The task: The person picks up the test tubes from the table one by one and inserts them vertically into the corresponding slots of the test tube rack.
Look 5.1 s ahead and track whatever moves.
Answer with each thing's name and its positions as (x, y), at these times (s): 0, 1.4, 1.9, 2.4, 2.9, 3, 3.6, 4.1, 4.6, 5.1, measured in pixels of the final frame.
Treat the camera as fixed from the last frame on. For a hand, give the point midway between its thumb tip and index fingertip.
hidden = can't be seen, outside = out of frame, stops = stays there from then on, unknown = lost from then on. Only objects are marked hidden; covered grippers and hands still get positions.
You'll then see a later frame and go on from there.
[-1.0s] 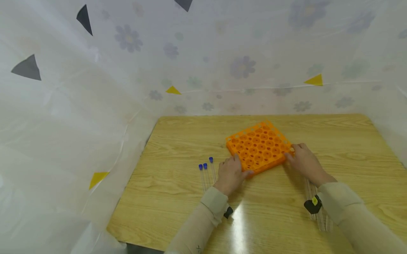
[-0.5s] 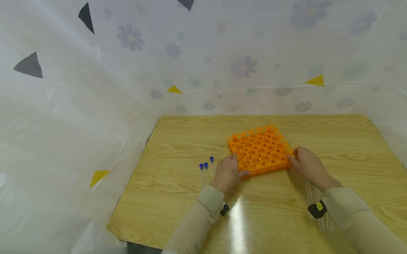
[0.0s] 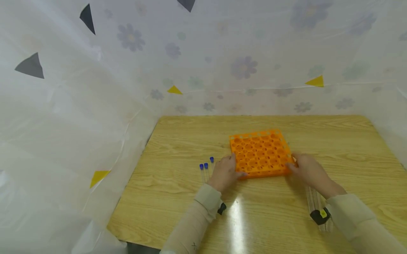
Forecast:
orange test tube rack: (261, 154) (265, 162) stops
clear test tube with blue cap: (329, 210) (329, 210) (329, 210) (329, 210) (329, 210) (329, 206) (331, 206) (332, 206) (333, 197) (325, 185)
right hand: (291, 162) (292, 172) (294, 170) (324, 177) (335, 191) (333, 191) (334, 192) (333, 194) (332, 184) (323, 174)

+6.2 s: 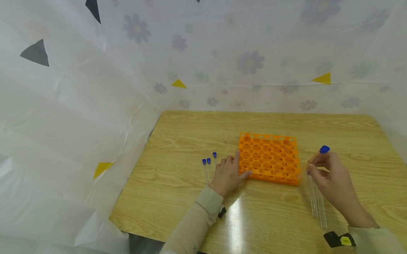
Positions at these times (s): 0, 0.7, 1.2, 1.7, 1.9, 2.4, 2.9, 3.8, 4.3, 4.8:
clear test tube with blue cap: (312, 164) (305, 168) stops
clear test tube with blue cap: (321, 202) (321, 202) (321, 202) (321, 202) (321, 202) (321, 202) (321, 202) (322, 202) (323, 201) (324, 190)
right hand: (312, 163) (307, 170) (305, 171) (305, 173) (311, 172) (320, 177) (321, 183) (322, 185) (324, 183) (323, 175)

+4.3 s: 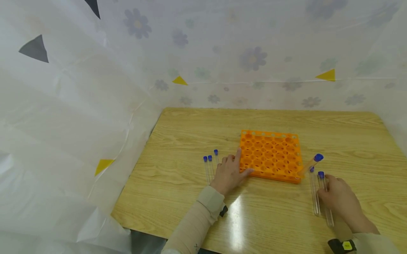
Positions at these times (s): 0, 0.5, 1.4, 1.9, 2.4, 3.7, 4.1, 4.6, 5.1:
clear test tube with blue cap: (326, 199) (326, 188) (320, 157) (316, 147) (309, 150) (302, 154) stops
right hand: (326, 182) (326, 173) (325, 148) (322, 143) (315, 148) (307, 154) (309, 156) (314, 157) (315, 168)

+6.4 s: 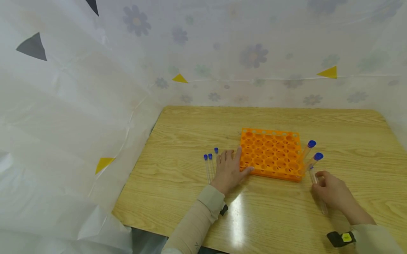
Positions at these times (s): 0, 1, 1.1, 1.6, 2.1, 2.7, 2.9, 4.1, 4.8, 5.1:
clear test tube with blue cap: (318, 190) (322, 170) (322, 167) (319, 146) (315, 138) (308, 139) (305, 141) (301, 144) stops
right hand: (317, 179) (320, 160) (321, 157) (323, 140) (317, 135) (311, 139) (310, 140) (305, 146) (309, 159) (303, 177)

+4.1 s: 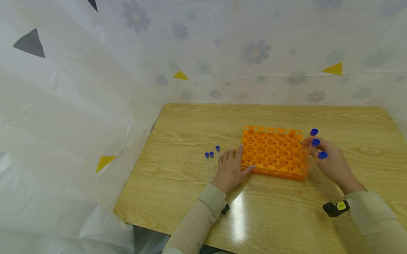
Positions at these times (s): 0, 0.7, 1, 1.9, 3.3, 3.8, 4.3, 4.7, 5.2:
clear test tube with blue cap: (218, 159) (218, 159) (218, 159) (218, 159) (219, 163) (220, 163) (227, 161) (229, 152) (245, 143)
left hand: (250, 155) (250, 155) (250, 155) (250, 155) (224, 157) (225, 156) (227, 155) (230, 151) (248, 147)
right hand: (308, 144) (312, 158) (305, 176) (301, 170) stops

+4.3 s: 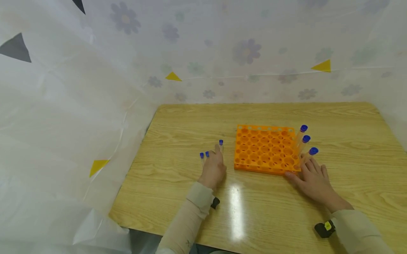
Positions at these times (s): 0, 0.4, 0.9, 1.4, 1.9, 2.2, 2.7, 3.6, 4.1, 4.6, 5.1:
clear test tube with blue cap: (221, 160) (223, 152) (239, 142) (261, 146) (275, 150) (279, 152) (284, 154) (286, 157) stops
left hand: (221, 155) (225, 150) (242, 146) (264, 149) (281, 152) (287, 153) (291, 156) (290, 160) (287, 153) (260, 141) (230, 137)

